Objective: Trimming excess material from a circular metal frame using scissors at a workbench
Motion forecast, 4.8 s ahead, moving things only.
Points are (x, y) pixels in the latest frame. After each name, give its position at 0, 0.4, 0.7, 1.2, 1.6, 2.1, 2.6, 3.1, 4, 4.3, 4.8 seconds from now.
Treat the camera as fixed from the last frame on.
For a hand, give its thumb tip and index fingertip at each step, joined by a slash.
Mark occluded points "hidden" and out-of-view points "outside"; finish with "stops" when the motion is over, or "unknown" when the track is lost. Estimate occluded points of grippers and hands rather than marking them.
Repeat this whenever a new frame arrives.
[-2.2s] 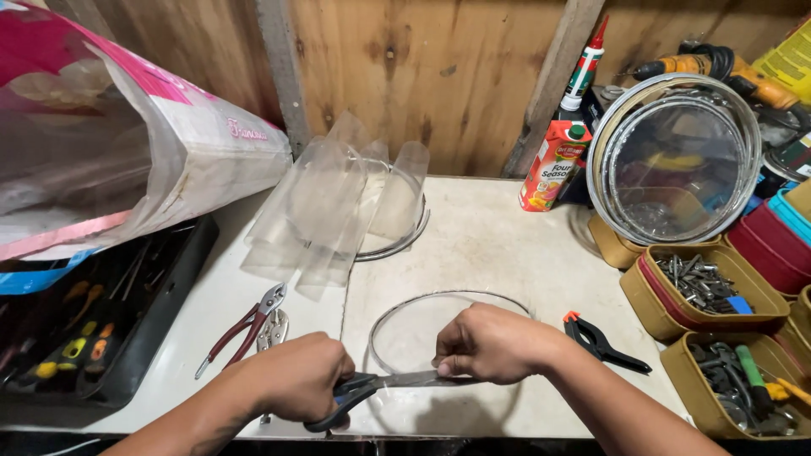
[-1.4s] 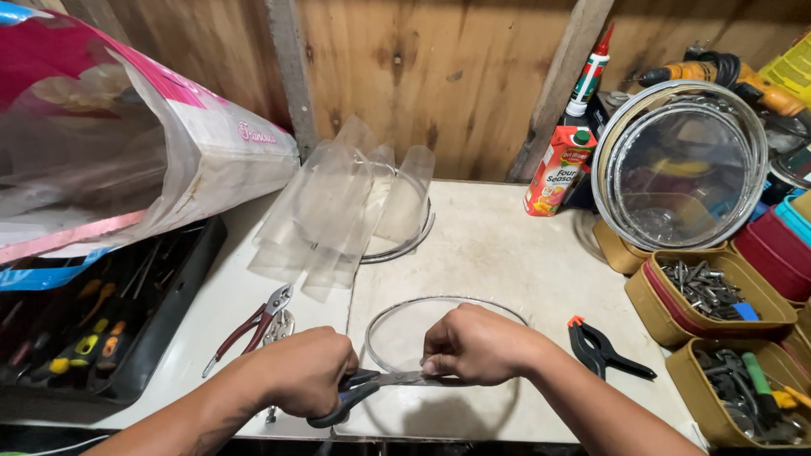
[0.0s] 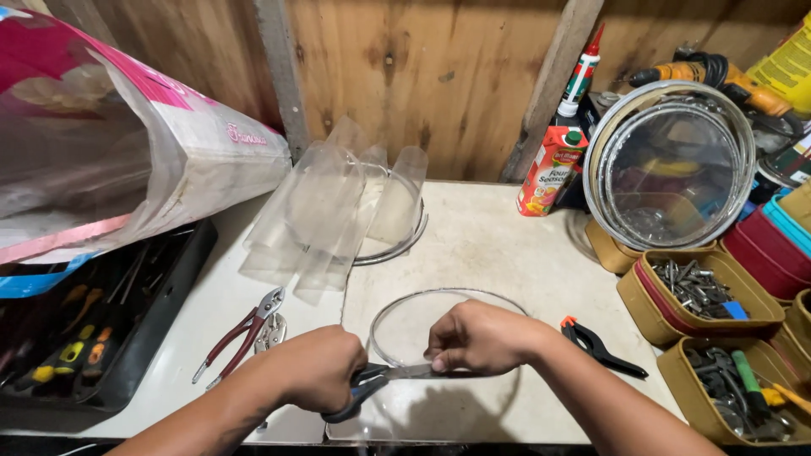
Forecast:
black-handled scissors: (385, 374) (387, 378) (393, 375) (385, 367) (392, 362) (402, 368) (391, 360) (389, 352) (377, 350) (372, 348) (389, 365)
circular metal frame with clear film: (450, 333) (448, 335) (460, 333) (466, 326) (462, 327) (468, 326) (465, 321) (454, 325) (452, 331) stops
left hand: (337, 391)/(336, 389) (342, 402)/(336, 396) (362, 389)/(341, 392) (334, 393)/(334, 390) (349, 377)/(343, 378) (369, 381)/(353, 382) (354, 402)/(345, 384) (339, 381)/(344, 363) (318, 354)/(328, 353) (317, 366)/(328, 358) (347, 401)/(333, 373)
right hand: (435, 370)/(442, 369) (434, 361)/(443, 363) (433, 349)/(440, 352) (440, 362)/(443, 360) (437, 356)/(444, 360) (431, 329)/(437, 338) (444, 352)/(450, 355) (433, 348)/(440, 353) (429, 355)/(433, 358) (432, 358)/(435, 360) (435, 365)/(438, 367)

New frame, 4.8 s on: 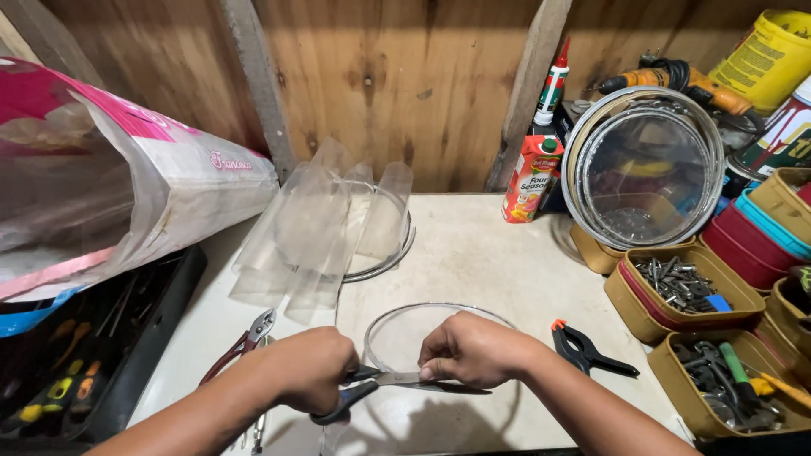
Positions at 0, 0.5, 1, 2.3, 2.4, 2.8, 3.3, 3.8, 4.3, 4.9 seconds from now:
black-handled scissors: (380, 379) (385, 379) (364, 376) (395, 377) (393, 378) (387, 372) (391, 364) (403, 374) (395, 370) (376, 360)
circular metal frame with clear film: (442, 343) (444, 345) (444, 343) (475, 337) (475, 337) (473, 334) (467, 337) (463, 343) (464, 331) (455, 330)
left hand: (339, 418)/(324, 390) (328, 390)/(328, 388) (315, 385)/(312, 386) (341, 398)/(338, 393) (343, 394)/(341, 392) (342, 398)/(340, 394) (341, 369)/(343, 370) (351, 387)/(352, 380) (358, 406)/(356, 395) (333, 396)/(327, 375)
right hand: (425, 376)/(429, 378) (428, 375)/(430, 379) (427, 370)/(433, 374) (437, 321)/(445, 336) (435, 328)/(443, 344) (444, 369)/(444, 365) (441, 362)/(443, 366) (435, 357)/(437, 364) (446, 369)/(452, 342) (457, 340)/(459, 351)

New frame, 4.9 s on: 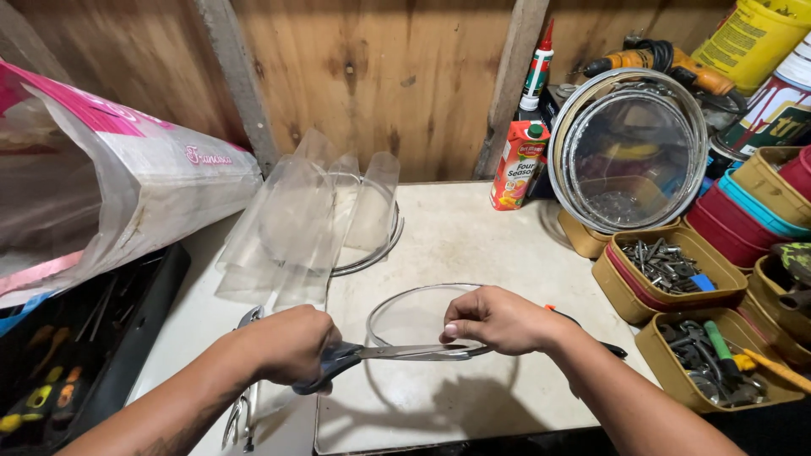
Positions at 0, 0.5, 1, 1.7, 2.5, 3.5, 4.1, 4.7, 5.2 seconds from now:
black-handled scissors: (365, 353) (373, 358) (377, 357) (381, 364) (392, 352) (389, 363) (381, 379) (386, 385) (384, 385)
circular metal frame with clear film: (444, 320) (447, 320) (449, 324) (470, 325) (465, 325) (476, 320) (469, 336) (471, 340) (462, 345)
left hand: (322, 391)/(315, 372) (334, 399)/(321, 386) (344, 397)/(335, 379) (347, 404)/(338, 389) (340, 379)/(348, 378) (353, 401)/(343, 386) (340, 423)/(324, 403) (339, 422)/(338, 425) (339, 421)/(328, 421)
right hand: (446, 331)/(448, 342) (445, 329)/(449, 341) (432, 329)/(438, 340) (445, 353)/(446, 358) (440, 335)/(442, 345) (456, 333)/(452, 327) (521, 361)/(518, 348) (520, 360)/(514, 338) (508, 368)/(504, 346)

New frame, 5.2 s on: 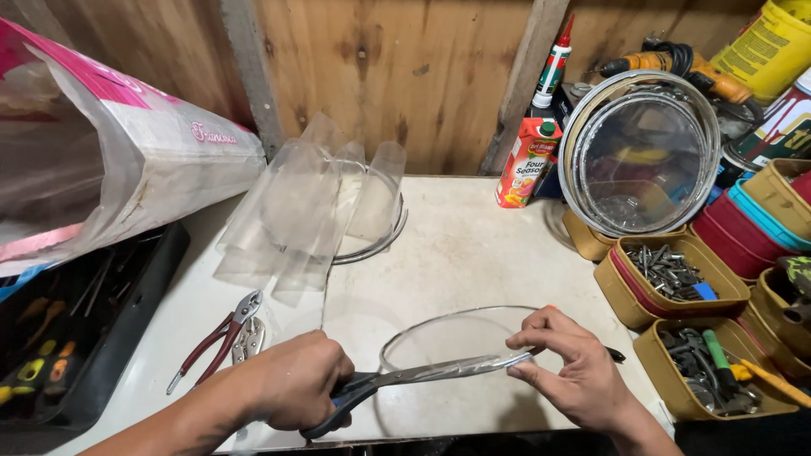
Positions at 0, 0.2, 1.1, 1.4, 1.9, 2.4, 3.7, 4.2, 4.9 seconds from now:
black-handled scissors: (383, 379) (382, 390) (397, 375) (400, 375) (399, 387) (392, 377) (359, 370) (322, 370) (347, 374)
circular metal frame with clear film: (464, 342) (460, 351) (472, 346) (473, 349) (475, 356) (476, 341) (439, 320) (445, 324) (442, 327)
left hand: (335, 413)/(324, 412) (335, 418)/(329, 416) (355, 405)/(337, 391) (350, 398)/(337, 388) (346, 397)/(341, 397) (348, 414)/(337, 401) (307, 402)/(307, 400) (280, 425)/(265, 404) (309, 420)/(294, 401)
right hand: (510, 368)/(507, 346) (517, 374)/(501, 344) (460, 349)/(462, 361) (460, 345)/(463, 359) (448, 336)/(456, 349) (511, 296)/(506, 304) (466, 362)/(463, 335) (465, 370)/(459, 351) (462, 369)/(457, 348)

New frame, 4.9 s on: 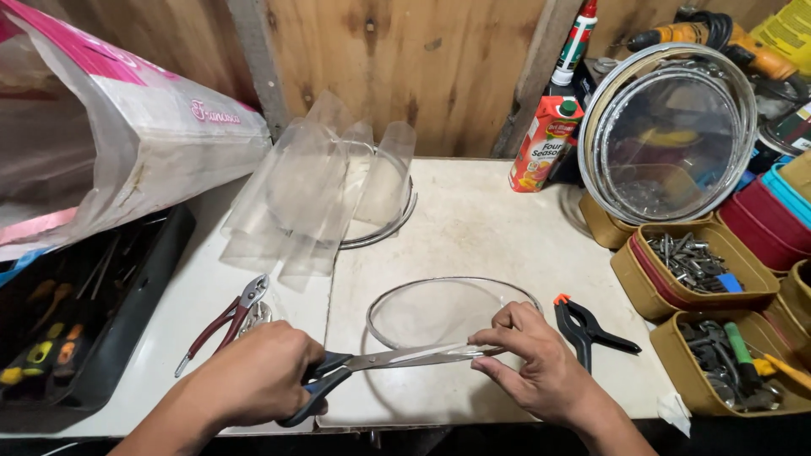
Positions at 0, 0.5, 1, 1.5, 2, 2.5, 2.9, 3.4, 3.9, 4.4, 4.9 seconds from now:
black-handled scissors: (355, 364) (363, 372) (371, 370) (375, 370) (375, 360) (360, 368) (361, 372) (368, 373) (367, 383) (362, 389) (363, 395)
circular metal frame with clear film: (454, 318) (447, 321) (445, 316) (445, 318) (445, 311) (444, 314) (441, 314) (438, 311) (440, 319) (445, 322) (439, 332)
left hand: (316, 409)/(300, 390) (326, 430)/(300, 405) (336, 419)/(313, 400) (318, 396)/(312, 398) (345, 415)/(322, 404) (319, 416)/(297, 403) (327, 429)/(297, 407) (331, 429)/(303, 409) (327, 436)/(306, 418) (323, 441)/(303, 429) (325, 448)/(308, 432)
right hand: (473, 362)/(468, 340) (462, 367)/(459, 337) (452, 360)/(454, 320) (454, 361)/(446, 350) (494, 346)/(484, 314) (493, 339)/(488, 320) (486, 340)/(484, 313) (471, 347)/(476, 304) (459, 368)/(474, 325) (490, 363)/(490, 310) (483, 369)/(490, 345)

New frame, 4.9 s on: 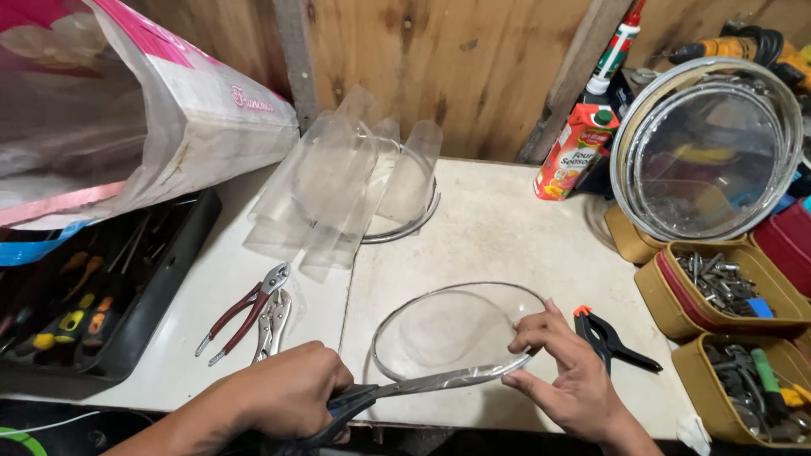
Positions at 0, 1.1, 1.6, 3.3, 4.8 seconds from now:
black-handled scissors: (383, 391) (404, 390) (390, 381) hidden hidden
left hand: (343, 441)/(327, 423) (364, 430)/(350, 416) (333, 413)/(330, 400) unknown
right hand: (505, 376)/(513, 352) (443, 397)/(448, 390) (465, 350)/(476, 363) (524, 370)/(522, 354) (431, 339)/(436, 326)

